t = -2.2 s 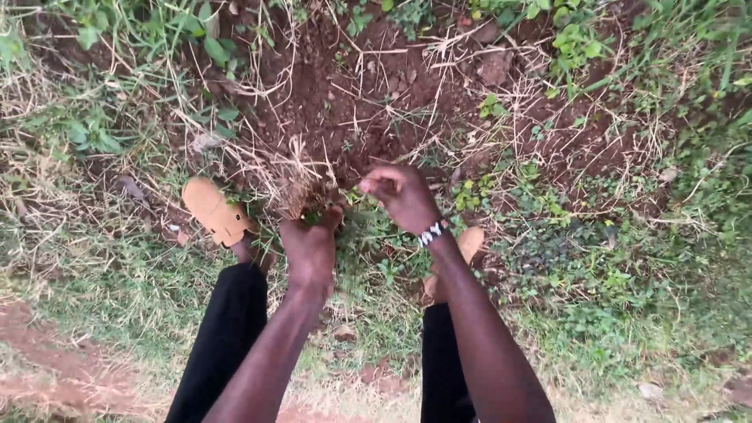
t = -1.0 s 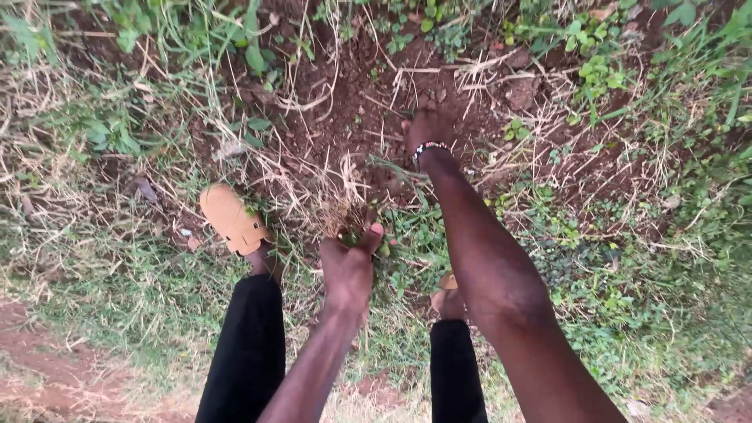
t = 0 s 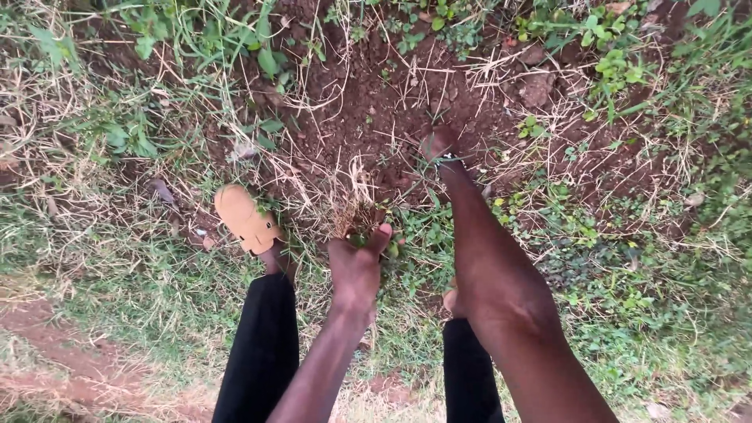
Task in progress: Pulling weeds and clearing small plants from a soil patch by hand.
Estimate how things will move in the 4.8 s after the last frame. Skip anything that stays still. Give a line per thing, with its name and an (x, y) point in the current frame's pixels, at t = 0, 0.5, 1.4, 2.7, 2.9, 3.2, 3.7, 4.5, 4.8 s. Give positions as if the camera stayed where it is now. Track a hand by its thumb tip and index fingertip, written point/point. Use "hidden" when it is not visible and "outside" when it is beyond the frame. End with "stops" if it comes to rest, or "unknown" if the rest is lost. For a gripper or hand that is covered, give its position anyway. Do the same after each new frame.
bundle of weeds with dry roots: (355, 219) (341, 210) (348, 223) (383, 248) (371, 247) (363, 241) (367, 259) (361, 180) (330, 169)
left hand: (386, 228)/(390, 251) (368, 226)/(356, 212) (378, 255)/(380, 244) (408, 282)/(395, 297) (381, 282)/(380, 283) (377, 268)/(375, 253) (380, 273)/(377, 268) (398, 196)/(371, 176) (363, 184)/(350, 190)
right hand: (423, 130)/(430, 145) (435, 132)/(440, 145) (395, 216)/(393, 216) (420, 287)/(420, 287) (418, 294)/(416, 287) (443, 271)/(444, 259) (423, 222)/(420, 222) (376, 195)/(373, 195) (375, 196)/(371, 196)

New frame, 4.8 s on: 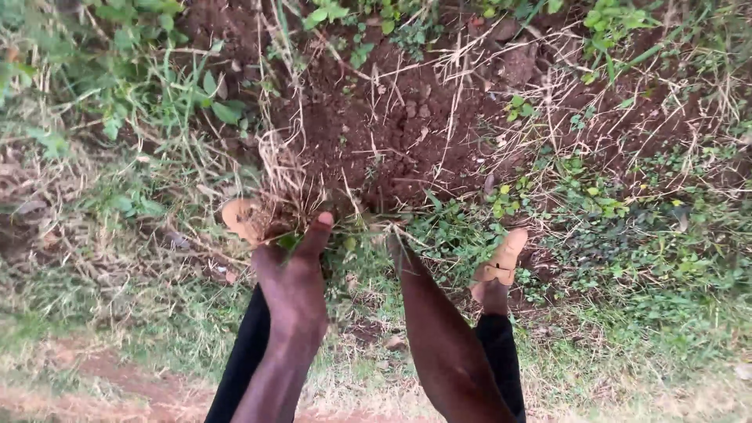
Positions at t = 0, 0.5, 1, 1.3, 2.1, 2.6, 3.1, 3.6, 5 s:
bundle of weeds with dry roots: (289, 209) (276, 212) (261, 209) (272, 208) (336, 214) (369, 217) (359, 221) (356, 220) (352, 215)
small broad-leaved weed: (518, 108) (518, 108) (518, 108) (518, 108) (518, 108) (518, 108) (518, 108) (514, 111) (495, 126)
left hand: (324, 217)/(315, 224) (312, 215)/(289, 245) (297, 214)/(272, 243) (304, 215)/(279, 242) (367, 237)/(360, 225) (388, 252)/(387, 262) (391, 243)/(392, 246) (392, 233)/(392, 234) (387, 231)/(380, 227)
right hand: (381, 205)/(378, 205) (394, 221)/(389, 220) (382, 224)/(378, 223) (377, 229)/(372, 228) (411, 210)/(408, 198) (491, 196)/(483, 173) (488, 102)/(477, 120) (498, 116)/(517, 118) (493, 133)/(491, 133)

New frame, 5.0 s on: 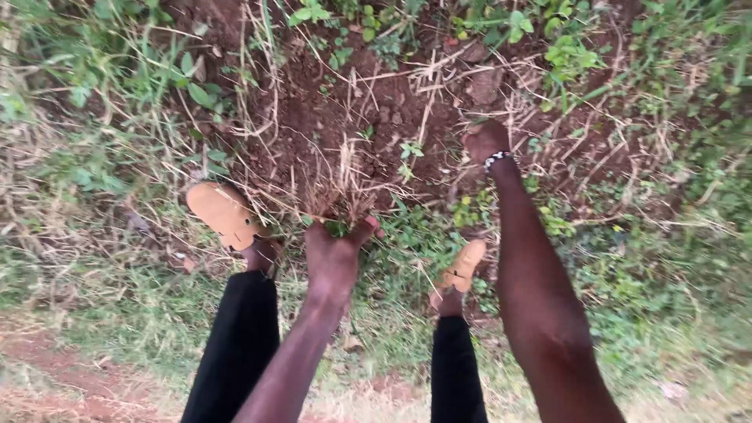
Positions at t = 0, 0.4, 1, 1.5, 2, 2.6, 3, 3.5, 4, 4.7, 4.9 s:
bundle of weeds with dry roots: (338, 202) (326, 197) (317, 193) (306, 197) (303, 195) (307, 194) (310, 189) (307, 196) (301, 194) stops
small broad-leaved weed: (476, 127) (426, 215) (224, 279) hidden hidden hidden hidden hidden hidden hidden hidden
left hand: (371, 219)/(365, 215) (357, 214)/(349, 215) (355, 216)/(348, 235) (343, 212)/(327, 230) (339, 206)/(322, 229) (346, 211)/(326, 233) (337, 229)/(335, 222) (331, 240)/(321, 236) (334, 217)/(325, 223) (333, 220)/(326, 228) (333, 223)/(318, 230)
right hand: (469, 142)/(468, 142) (421, 204)/(413, 205) (390, 251)/(380, 219) (365, 51)/(349, 33) (356, 22)/(354, 26) (354, 58)/(359, 51) (376, 98)/(369, 96) (343, 58)/(355, 63) (343, 52)/(345, 52) (368, 52)/(360, 57) (350, 63)/(360, 64)

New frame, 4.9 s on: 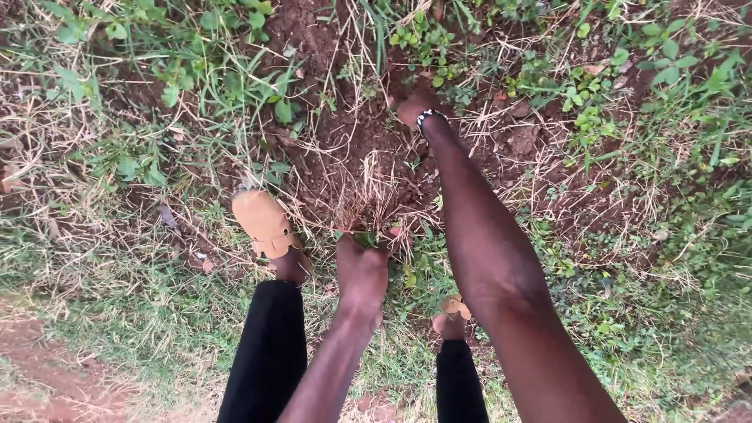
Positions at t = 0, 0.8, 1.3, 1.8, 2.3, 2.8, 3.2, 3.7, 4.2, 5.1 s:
bundle of weeds with dry roots: (365, 211) (361, 214) (401, 231) (412, 229) (412, 223) (404, 218) (412, 218) (416, 218) (413, 216) (404, 212)
left hand: (392, 242)/(379, 247) (381, 248)/(379, 240) (410, 260)/(406, 256) (441, 259)/(407, 250) (445, 252)/(411, 239) (445, 246)/(420, 241) (445, 251)/(425, 245) (447, 249)/(426, 233) (437, 246)/(423, 242) (437, 240)/(408, 215)
right hand: (397, 94)/(404, 96) (423, 203)/(421, 216) (409, 291)/(432, 251) (481, 219)/(474, 219) (506, 148)/(492, 156) (590, 175)/(547, 161) (696, 296)/(636, 237) (689, 309)/(637, 297) (553, 204)/(514, 235) (506, 199)/(475, 215)

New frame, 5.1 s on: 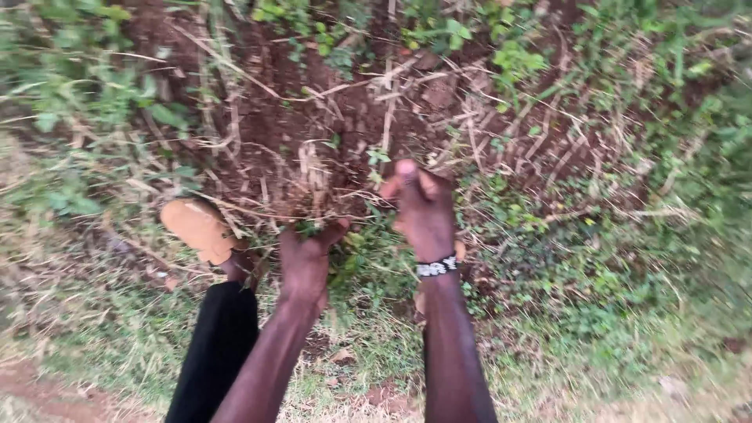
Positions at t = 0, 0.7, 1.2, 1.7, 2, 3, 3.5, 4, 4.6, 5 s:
bundle of weeds with dry roots: (309, 202) (297, 209) (287, 199) (287, 195) (292, 196) (273, 195) (279, 193) (293, 184) (321, 124) (365, 125)
thin weed with soil-covered roots: hidden hidden hidden (276, 77) (303, 102) (339, 145) (410, 150) (330, 200) hidden hidden
left hand: (344, 224)/(321, 204) (329, 223)/(301, 209) (317, 212)/(293, 218) (315, 209)/(299, 214) (320, 210)/(294, 218) (302, 209)/(282, 203) (316, 218)/(282, 197) (324, 210)/(328, 213) (334, 164)/(339, 162) (317, 150)/(320, 144)
right hand: (409, 167)/(389, 190) (293, 63)/(281, 69) (271, 49)/(272, 54) (298, 77)/(296, 74) (301, 79)/(302, 89) (333, 164)/(339, 167) (415, 178)/(415, 174) (333, 220)/(334, 205) (331, 174)/(357, 129) (343, 145)/(380, 134)

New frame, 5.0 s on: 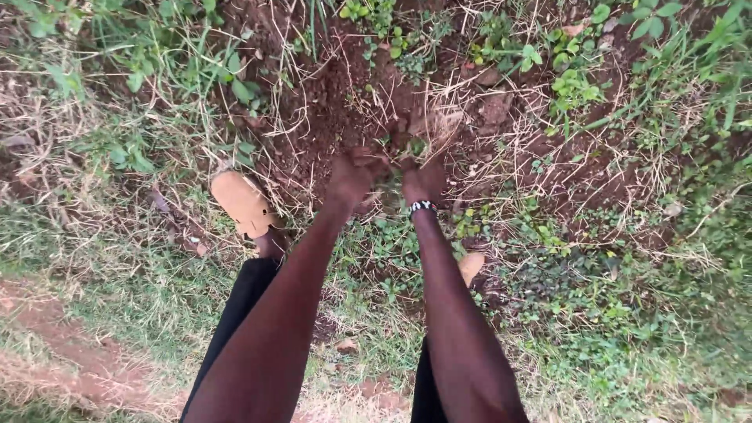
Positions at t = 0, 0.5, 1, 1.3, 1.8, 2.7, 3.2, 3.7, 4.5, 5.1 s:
clump of long green grass: hidden (325, 8) (325, 8) (325, 8) (321, 61) (328, 90) (377, 255) (382, 246) (302, 227) (298, 225)
left hand: (379, 157)/(381, 152) (328, 143)/(333, 139) (298, 132)/(305, 122) (292, 117)/(299, 109) (290, 83)/(300, 87) (321, 56)/(330, 64) (367, 252)/(366, 261) (377, 256)/(388, 244) (326, 232)/(331, 218) (320, 220)/(333, 224)
right hand: (398, 156)/(432, 151) (379, 123)/(389, 112) (308, 60)/(312, 48) (326, 63)/(331, 43) (316, 44)/(328, 54) (330, 107)/(327, 105) (396, 246)/(401, 232) (415, 275)/(403, 264) (327, 100)/(334, 99) (334, 104)/(338, 101)

